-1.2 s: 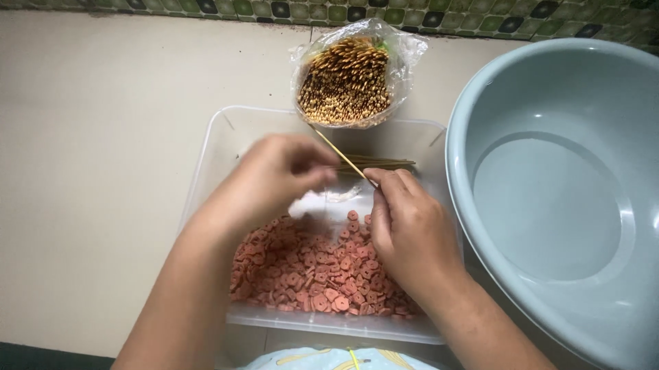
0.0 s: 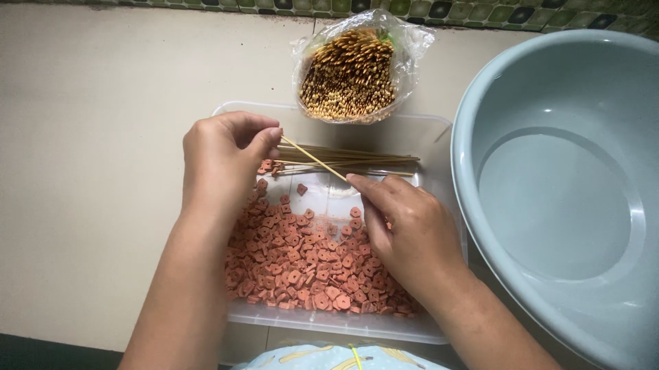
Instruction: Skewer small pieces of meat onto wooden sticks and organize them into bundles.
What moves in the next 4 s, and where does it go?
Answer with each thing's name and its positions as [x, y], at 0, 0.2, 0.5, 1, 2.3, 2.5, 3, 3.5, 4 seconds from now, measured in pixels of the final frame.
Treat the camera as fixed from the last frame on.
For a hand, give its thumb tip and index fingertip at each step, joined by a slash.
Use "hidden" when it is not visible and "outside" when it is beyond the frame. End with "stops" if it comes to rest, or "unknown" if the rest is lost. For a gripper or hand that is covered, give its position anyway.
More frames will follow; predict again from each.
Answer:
left hand: [278, 131]/[281, 129] [299, 144]/[301, 135] [307, 145]/[311, 136] [295, 139]/[301, 131] [295, 266]/[301, 265] [312, 282]/[310, 282] [304, 295]/[303, 264] [300, 270]/[309, 269] [294, 187]/[295, 166]

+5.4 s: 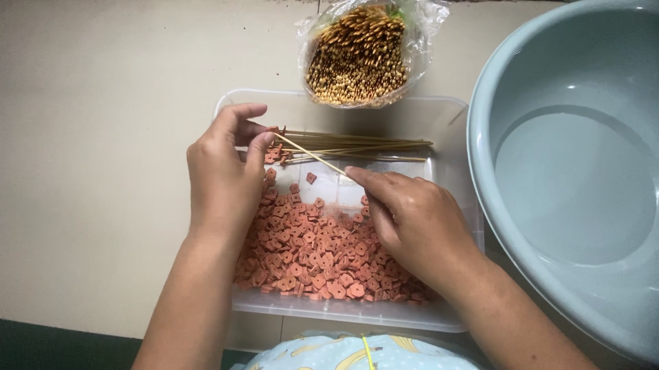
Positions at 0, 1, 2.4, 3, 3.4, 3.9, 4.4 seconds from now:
wooden skewer: hidden hidden hidden hidden [348, 27] [347, 87] [323, 151]
left hand: [265, 136]/[265, 111] [321, 147]/[318, 137] [358, 78]/[341, 69] [351, 35]/[340, 44] outside outside [259, 80]/[283, 94]
right hand: [379, 201]/[349, 169] [379, 138]/[369, 133] [367, 187]/[373, 184] [364, 177]/[377, 177] [374, 169]/[362, 152] [407, 144]/[437, 84] [355, 195]/[346, 176]

